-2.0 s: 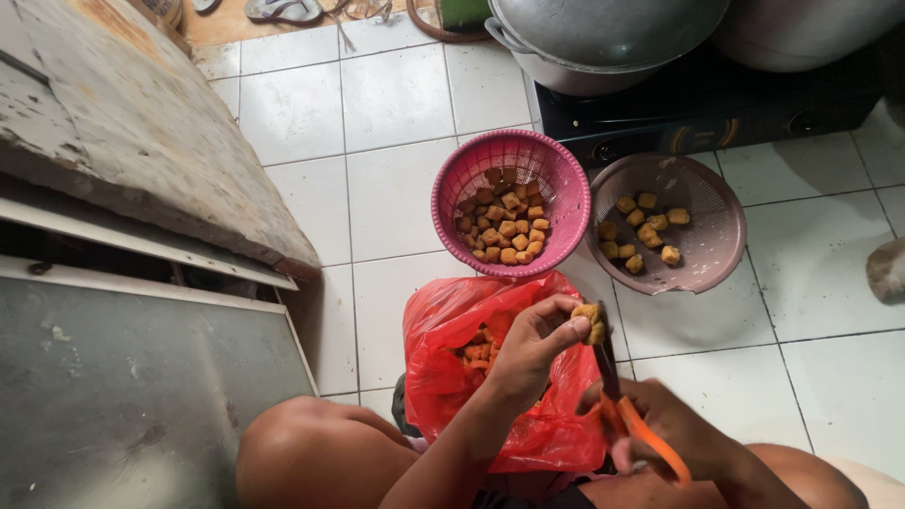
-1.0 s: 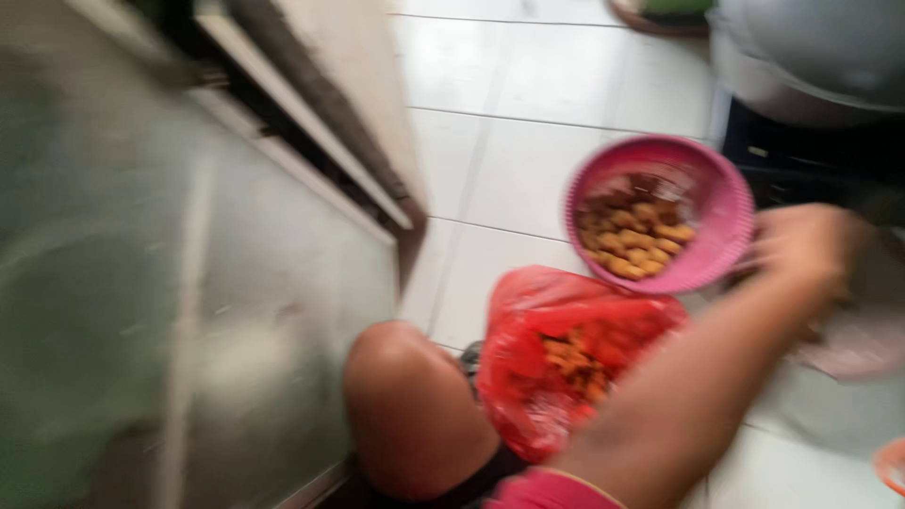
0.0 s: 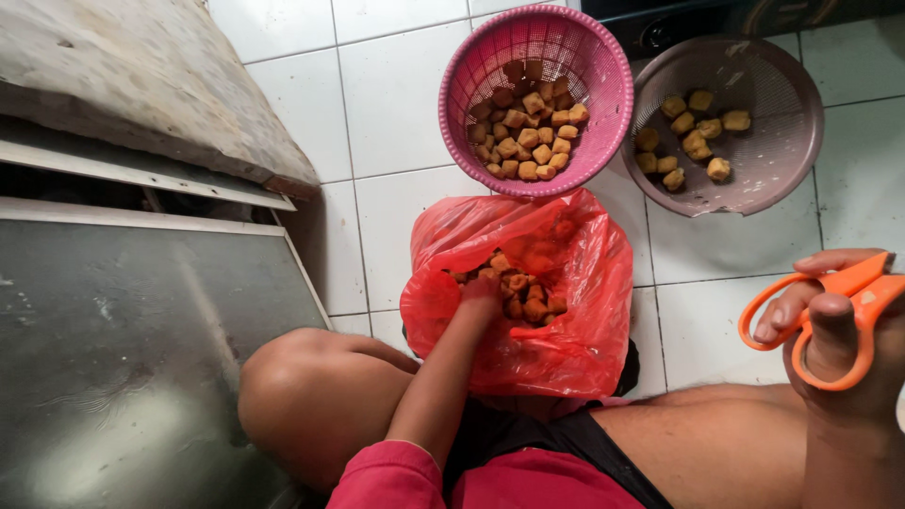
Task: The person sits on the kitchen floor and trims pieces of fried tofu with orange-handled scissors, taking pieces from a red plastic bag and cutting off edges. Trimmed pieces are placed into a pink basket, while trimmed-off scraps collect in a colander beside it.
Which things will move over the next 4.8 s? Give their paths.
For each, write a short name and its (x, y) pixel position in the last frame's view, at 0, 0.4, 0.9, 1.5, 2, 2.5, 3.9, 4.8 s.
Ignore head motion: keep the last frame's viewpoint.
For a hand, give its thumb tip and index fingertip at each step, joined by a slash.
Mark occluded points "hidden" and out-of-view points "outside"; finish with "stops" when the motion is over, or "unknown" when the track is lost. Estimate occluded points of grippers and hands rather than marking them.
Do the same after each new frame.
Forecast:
orange-handled scissors: (854, 293) (847, 289) (826, 287) (650, 354) (644, 351) (635, 328) (860, 247) (641, 345)
fried tofu piece: hidden hidden hidden (589, 222) (612, 239) (609, 256) (749, 150) hidden
fried tofu piece: hidden hidden hidden (573, 260) (568, 260) (574, 277) (623, 297) (607, 256)
fried tofu piece: hidden hidden hidden hidden hidden hidden (606, 318) (566, 273)
left hand: (506, 294)/(500, 281) (499, 250)/(496, 244) (524, 274)/(513, 268) (581, 224)/(608, 225) (603, 252)/(604, 251) (616, 279)/(610, 262) (610, 280)/(632, 278) (602, 261)/(611, 248)
right hand: (833, 311)/(810, 293) (818, 307)/(801, 291) (776, 300)/(769, 290) (703, 430)/(608, 370) (673, 412)/(611, 375) (612, 370)/(602, 327) (799, 247)/(811, 211) (675, 410)/(596, 360)

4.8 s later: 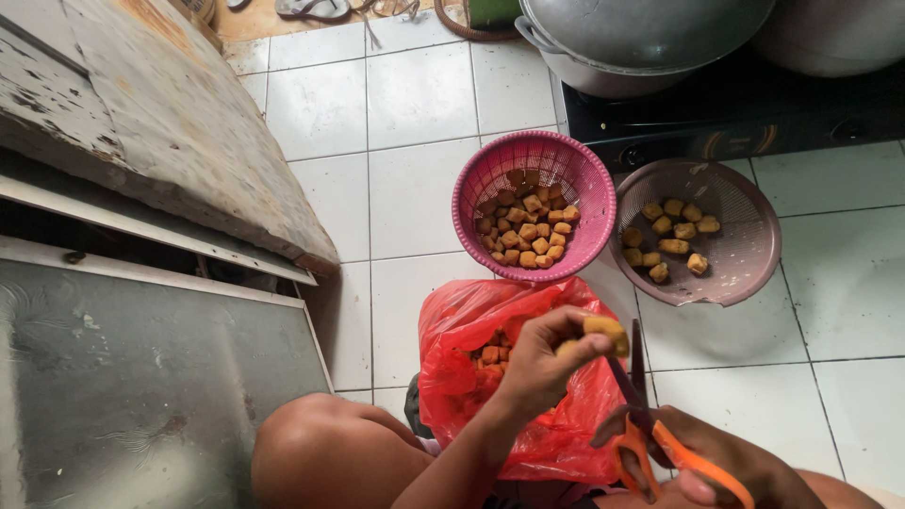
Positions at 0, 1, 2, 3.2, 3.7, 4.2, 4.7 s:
orange-handled scissors: (642, 421) (631, 404) (631, 412) (622, 389) (630, 380) (769, 339) (728, 352)
fried tofu piece: (568, 349) (570, 283) (578, 293) (579, 317) (578, 310) (698, 269) (698, 269)
left hand: (601, 338)/(608, 327) (561, 287)/(552, 249) (571, 297)/(537, 241) (591, 326)/(594, 305) (568, 313)/(569, 308) (621, 266)/(614, 262) (521, 356)/(507, 343)
right hand: (680, 486)/(600, 439) (675, 465)/(595, 424) (687, 475)/(602, 440) (607, 428)/(599, 396) (621, 415)/(605, 395) (773, 354)/(713, 341) (707, 376)/(683, 361)

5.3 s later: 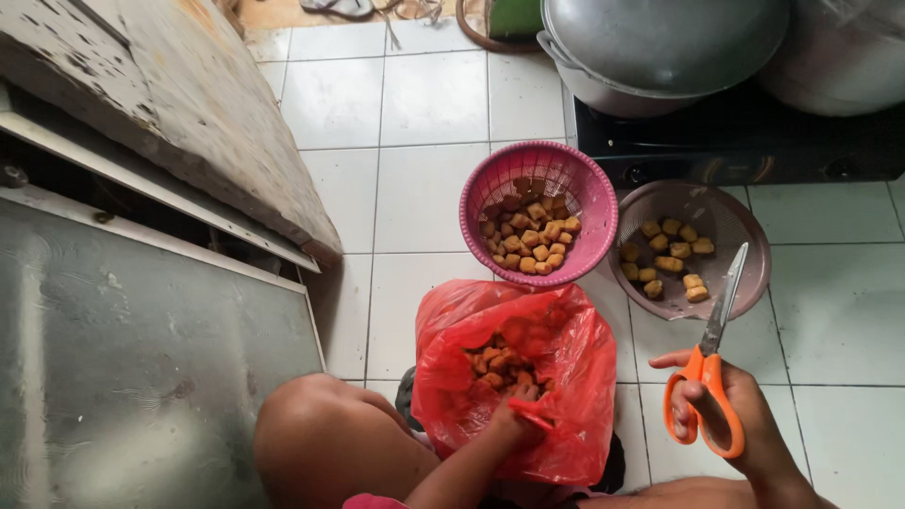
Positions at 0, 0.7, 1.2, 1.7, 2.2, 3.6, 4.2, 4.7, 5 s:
orange-handled scissors: (704, 361) (683, 371) (631, 409) (627, 407) (627, 415) (658, 394) (680, 403) (668, 405) (670, 409)
fried tofu piece: hidden (551, 354) (587, 283) (604, 314) (593, 311) hidden hidden hidden hidden
fried tofu piece: hidden hidden (569, 320) (580, 343) (553, 320) (599, 295) hidden hidden hidden
left hand: (553, 420)/(559, 403) (560, 366)/(552, 352) (581, 291)/(610, 275) (596, 318)/(610, 324) (582, 311)/(600, 308) (606, 298)/(592, 260) (504, 365)/(500, 342) (507, 355)/(504, 342) (514, 358)/(512, 326)
right hand: (686, 373)/(660, 364) (659, 392)/(637, 374) (663, 463)/(592, 418) (669, 470)/(596, 436) (640, 472)/(594, 438) (642, 446)/(627, 410) (666, 444)/(638, 412) (646, 448)/(629, 419) (643, 445)/(628, 418)

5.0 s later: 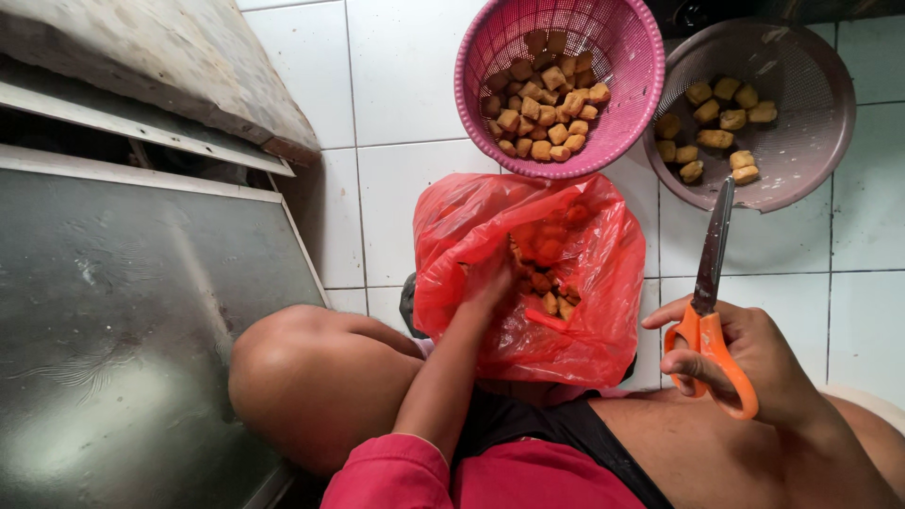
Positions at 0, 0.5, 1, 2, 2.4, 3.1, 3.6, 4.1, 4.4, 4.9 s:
orange-handled scissors: (701, 320) (690, 315) (669, 323) (653, 326) (663, 328) (604, 356) (640, 331) (653, 338) (689, 314) (692, 327)
fried tofu piece: hidden hidden (636, 214) (656, 264) (648, 256) (700, 151) hidden hidden hidden hidden
fried tofu piece: hidden hidden (588, 221) (610, 274) (637, 237) (668, 195) (608, 189) (632, 206) (648, 204) hidden
left hand: (524, 258)/(522, 223) (549, 276)/(535, 278) (622, 213)/(626, 218) (653, 295)/(642, 275) (608, 263)/(638, 244) (667, 188)/(660, 177) (588, 182)/(618, 163) (615, 207)/(637, 199) (633, 194)/(640, 193) (545, 285)/(533, 275)
right hand: (667, 359)/(650, 328) (651, 353)/(641, 327) (683, 357)/(611, 330) (621, 375)/(628, 328) (644, 390)/(618, 333) (591, 416)/(603, 371) (672, 410)/(581, 342) (692, 408)/(601, 347) (668, 364)/(642, 324) (668, 377)/(643, 331)

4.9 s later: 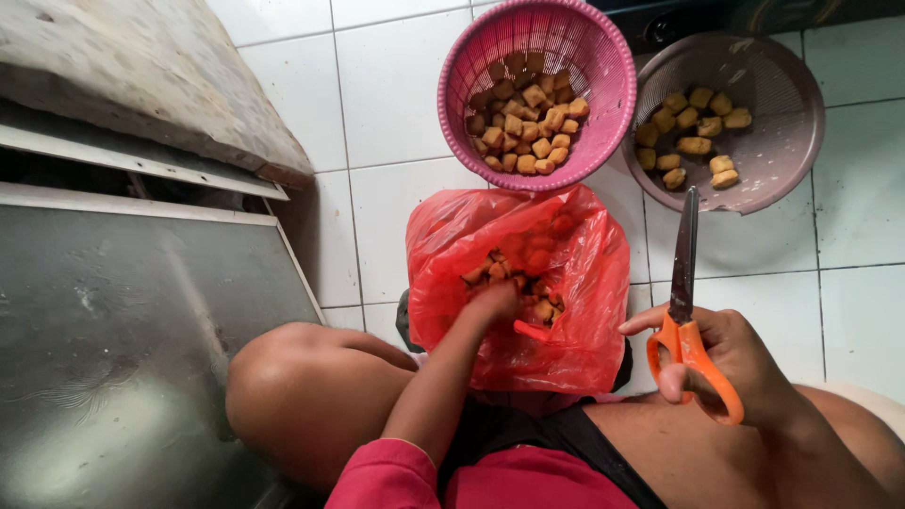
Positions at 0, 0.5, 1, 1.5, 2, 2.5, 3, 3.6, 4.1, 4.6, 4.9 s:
orange-handled scissors: (679, 328) (666, 326) (663, 321) (683, 282) (670, 312) (647, 359) (658, 330) (657, 313) (620, 329) (674, 308) (676, 305)
fried tofu piece: hidden hidden hidden (638, 290) (599, 228) (593, 232) (656, 304) (635, 285) (576, 252) (668, 147) (668, 147)
left hand: (540, 295)/(527, 286) (509, 246)/(504, 235) (504, 238)/(502, 235) (627, 303)/(649, 264) (580, 234)/(600, 219) (585, 244)/(603, 228) (640, 304)/(649, 285) (619, 286)/(636, 250) (580, 232)/(577, 230) (550, 277)/(539, 280) (518, 274)/(510, 254)
right hand: (658, 379)/(633, 334) (643, 374)/(621, 334) (637, 366)/(617, 328) (642, 303)/(650, 294) (678, 372)/(624, 336) (720, 435)/(620, 397) (631, 397)/(627, 358) (628, 359)/(619, 329) (595, 369)/(589, 331) (629, 342)/(633, 303) (630, 334)/(632, 295)

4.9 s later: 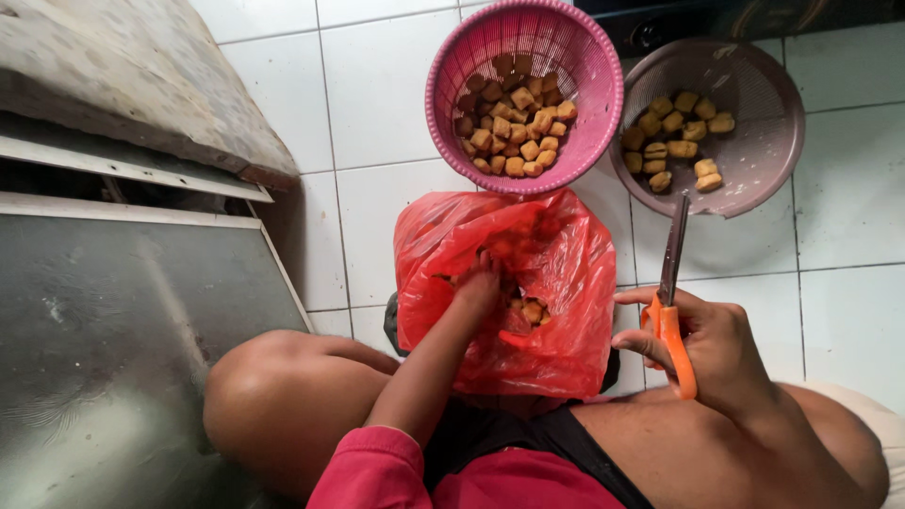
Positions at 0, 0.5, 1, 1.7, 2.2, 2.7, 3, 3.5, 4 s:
orange-handled scissors: (663, 310) (659, 311) (664, 305) (698, 273) (652, 332) (631, 357) (634, 355) (635, 320) (628, 309)
fried tofu piece: hidden hidden hidden (627, 271) (606, 241) (589, 222) (604, 236) (635, 269) (591, 247)
left hand: (507, 276)/(499, 256) (500, 293)/(484, 276) (526, 285)/(493, 266) (618, 275)/(623, 259) (598, 234)/(603, 229) (569, 214)/(587, 212) (596, 240)/(606, 232) (629, 283)/(623, 256) (578, 244)/(594, 241)
right hand: (619, 338)/(621, 299) (616, 343)/(618, 307) (622, 331)/(620, 306) (649, 290)/(654, 274) (673, 404)/(600, 340) (688, 437)/(581, 373) (651, 429)/(594, 376) (609, 362)/(610, 341) (607, 343)/(607, 327)

